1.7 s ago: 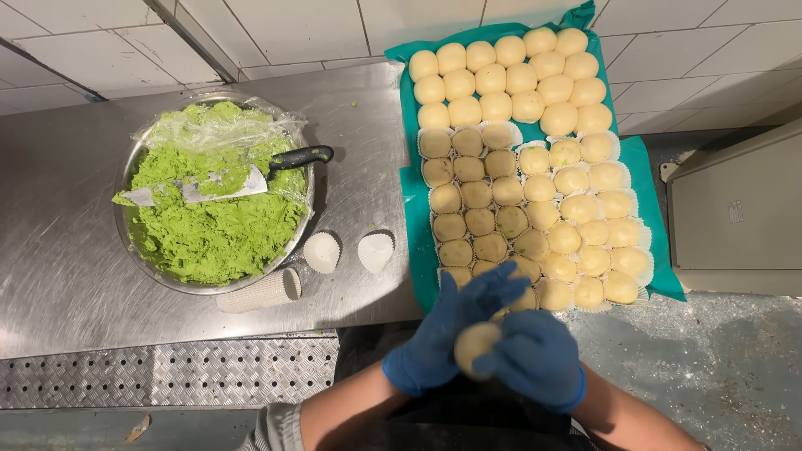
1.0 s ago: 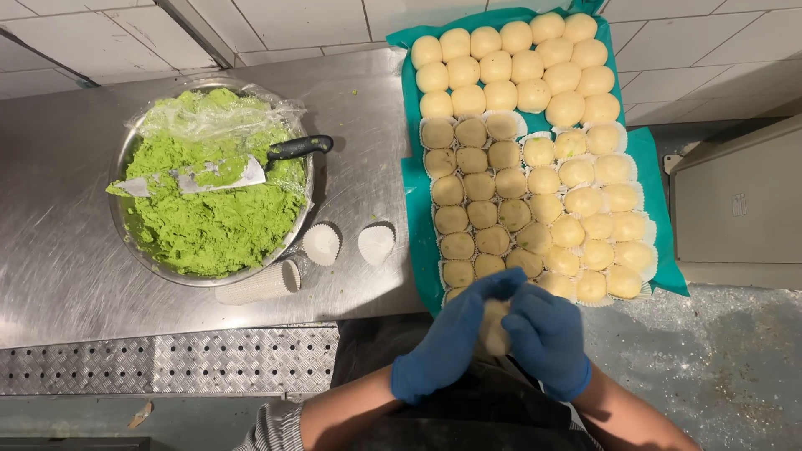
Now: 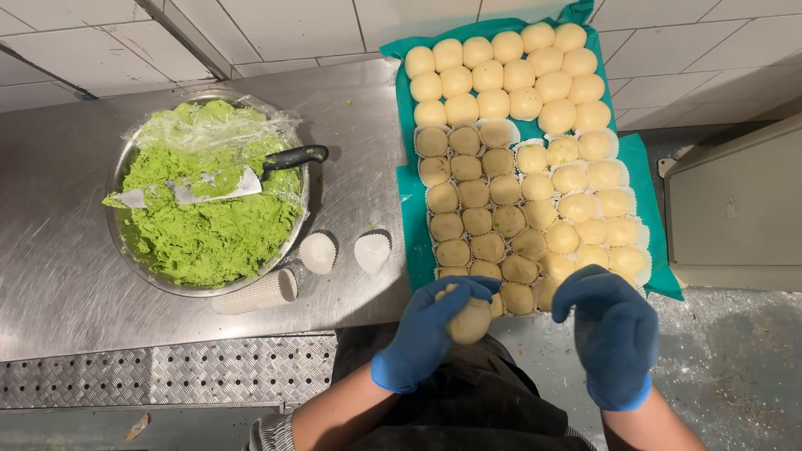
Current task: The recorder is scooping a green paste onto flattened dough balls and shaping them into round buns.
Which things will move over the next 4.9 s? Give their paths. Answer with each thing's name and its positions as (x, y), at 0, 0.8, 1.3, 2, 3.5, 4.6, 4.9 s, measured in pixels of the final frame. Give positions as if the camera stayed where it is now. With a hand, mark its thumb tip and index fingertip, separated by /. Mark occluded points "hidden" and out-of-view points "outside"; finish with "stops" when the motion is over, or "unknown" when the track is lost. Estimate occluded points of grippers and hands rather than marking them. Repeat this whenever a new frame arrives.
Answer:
pale round dough bun: (466, 317) (483, 347) (479, 329) (473, 303) (490, 331) (495, 329) (473, 317)
left hand: (469, 290)/(487, 297) (456, 277)/(498, 278) (439, 253)/(491, 265) (455, 267)/(514, 271) (476, 285)/(520, 289) (527, 357)/(514, 292) (484, 291)/(498, 295)
right hand: (627, 310)/(566, 296) (488, 330)/(492, 328) (481, 336)/(484, 297) (504, 312)/(507, 283) (502, 343)/(503, 312) (565, 337)/(518, 307) (642, 328)/(578, 291)

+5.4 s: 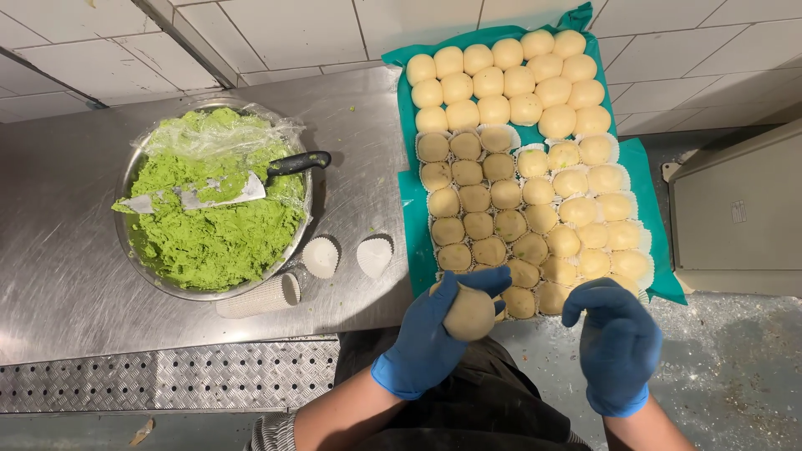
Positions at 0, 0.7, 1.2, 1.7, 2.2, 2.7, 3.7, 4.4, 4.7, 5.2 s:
pale round dough bun: (467, 313) (480, 330) (489, 357) (484, 346) (443, 338) (428, 289) (416, 262) (414, 268) (407, 258) (407, 258)
stack of white paper cups: (373, 256) (373, 256) (373, 256) (373, 256) (373, 256) (391, 240) (420, 208) (376, 209) stops
single white paper cup: hidden hidden hidden hidden hidden hidden (380, 250) (349, 260) (392, 264) (394, 257)
left hand: (450, 273)/(498, 276) (456, 288)/(498, 271) (473, 306)/(523, 297) (447, 309)/(508, 259) (386, 262)/(482, 232) (386, 238)/(382, 200) (394, 243)/(376, 254) (347, 261)/(346, 240) (392, 258)/(407, 242) (410, 261)/(423, 243)
right hand: (638, 328)/(583, 299) (515, 336)/(523, 310) (468, 406)/(493, 341) (466, 364)/(471, 320) (441, 359)/(437, 342) (422, 288)/(421, 265) (426, 208)/(435, 224) (415, 266)/(414, 245) (412, 269)/(402, 239) (414, 282)/(419, 236)

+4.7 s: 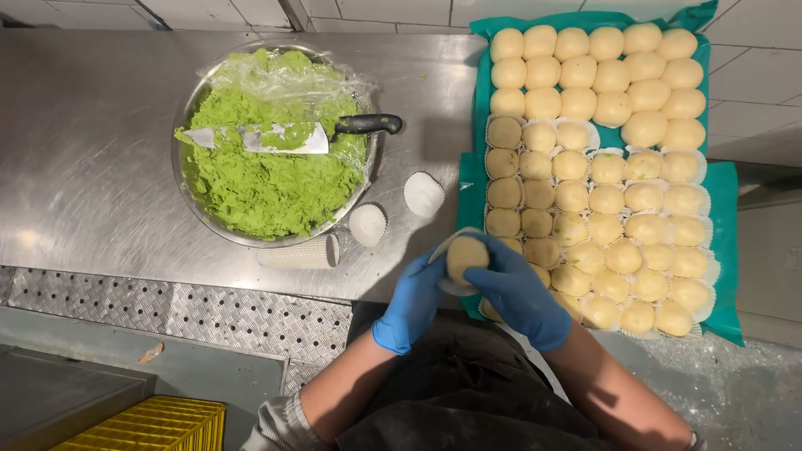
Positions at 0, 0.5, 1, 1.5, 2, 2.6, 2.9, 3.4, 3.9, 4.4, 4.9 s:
pale round dough bun: (467, 259) (483, 260) (569, 212) (657, 134) stops
pale piece of dough: (644, 129) (644, 129) (644, 129) (644, 129) (661, 121) (664, 135) (662, 136) (726, 128) (612, 274) (634, 280) (639, 281)
single white paper cup: (457, 263) (487, 259) (590, 210) (669, 127) (655, 128) stops
left hand: (442, 257)/(458, 243) (471, 263)/(482, 247) (459, 291)/(454, 261) (436, 290)/(442, 275) (429, 295)/(438, 281) (426, 293)/(435, 280) (427, 294)/(436, 281) (463, 291)/(476, 279) (551, 291)/(546, 251) (563, 312)/(541, 248) (561, 314)/(561, 290)
right hand: (470, 272)/(458, 239) (471, 286)/(485, 239) (558, 209)/(552, 195) (605, 162)/(616, 140) (637, 133)/(648, 121) (630, 147)/(647, 133) (622, 152)/(649, 135) (648, 161)/(687, 143) (553, 303)/(544, 276) (576, 300)/(573, 284) (579, 298)/(578, 282)

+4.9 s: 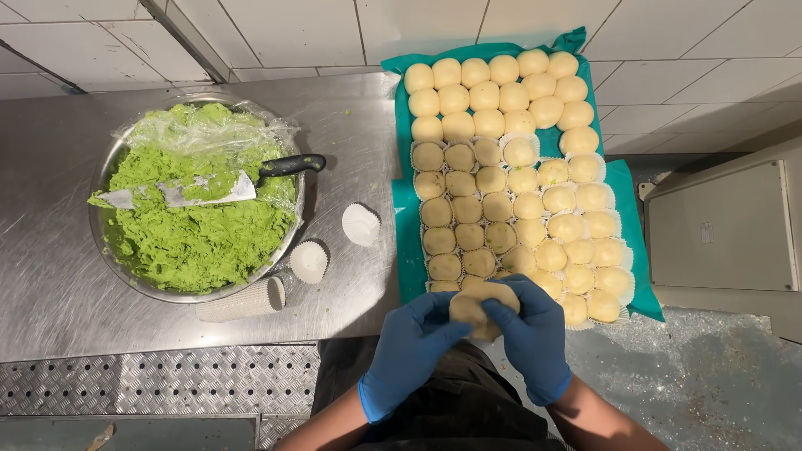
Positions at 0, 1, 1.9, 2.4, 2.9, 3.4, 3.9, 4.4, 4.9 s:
pale piece of dough: (482, 307) (482, 318) (481, 324) (486, 317) (484, 325) (479, 327) (473, 330) (478, 326) (480, 334)
left hand: (464, 327)/(465, 302) (455, 321)/(455, 311) (455, 327)/(450, 313) (457, 329)/(456, 315) (463, 335)/(460, 323) (466, 343)/(457, 323) (463, 349)/(451, 305) (463, 344)/(453, 315) (459, 336)/(449, 327)
right hand: (489, 305)/(490, 289) (482, 330)/(488, 314) (482, 343)/(481, 311) (471, 351)/(478, 292) (473, 341)/(472, 314) (476, 335)/(476, 316) (476, 344)/(479, 330) (487, 333)/(490, 327) (482, 346)/(484, 336)

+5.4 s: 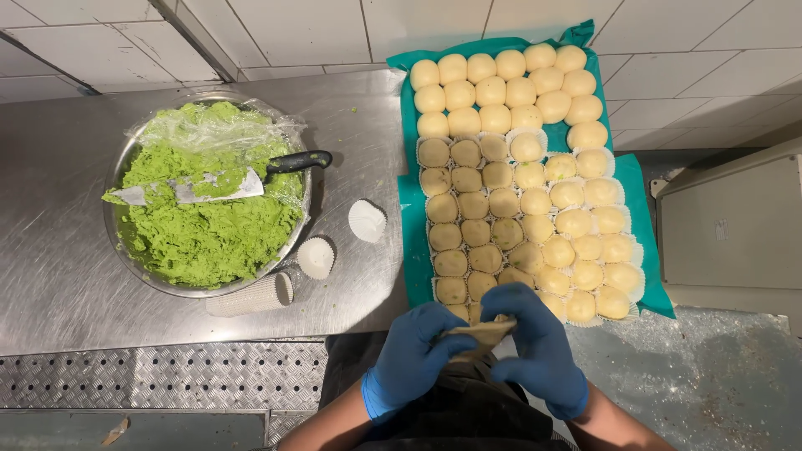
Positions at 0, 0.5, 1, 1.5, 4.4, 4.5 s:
pale piece of dough: (479, 335) (473, 343) (462, 340) (435, 321) (199, 304) (200, 303)
black-handled kitchen knife: (226, 184) (226, 184) (226, 184) (226, 184) (283, 159) (275, 167)
left hand: (467, 344)/(457, 338) (465, 344)/(448, 340) (457, 354)/(445, 339) (431, 327)/(456, 305) (160, 291)/(207, 282) (165, 293)/(209, 284)
right hand: (489, 363)/(489, 310) (482, 352)/(489, 307) (477, 351)/(479, 327) (457, 320)/(456, 315) (364, 183)/(383, 163) (331, 177)/(347, 161)

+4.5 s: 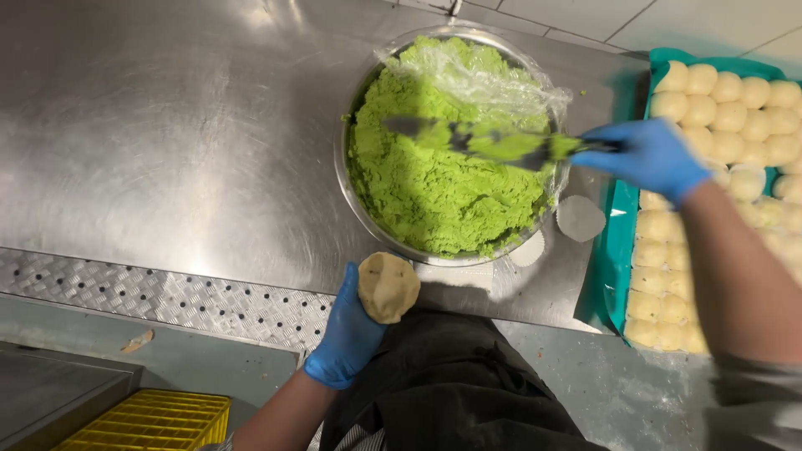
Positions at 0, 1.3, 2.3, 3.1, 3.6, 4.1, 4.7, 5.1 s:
pale piece of dough: (387, 287) (435, 247) (378, 250) (368, 261) (377, 255) (389, 243) (413, 240) (409, 249)
black-handled kitchen knife: (514, 144) (479, 146) (466, 148) (477, 142) (483, 136) stops
lump of green paste: hidden (478, 227) (380, 245) (369, 261) (379, 256) (390, 242) (414, 239) (410, 248)
left hand: (351, 272)/(390, 265) (404, 225)/(438, 220) (374, 251)/(378, 225) (365, 263)/(372, 243) (381, 266)/(377, 240) (359, 232)/(391, 220) (392, 230)/(413, 215) (382, 237)/(414, 224)
right hand: (582, 165)/(588, 147) (502, 223)/(489, 206) (533, 158)/(535, 115) (549, 145)/(542, 104) (435, 196)/(428, 179) (453, 206)/(441, 189) (473, 204)/(476, 181) (462, 245)/(459, 210)

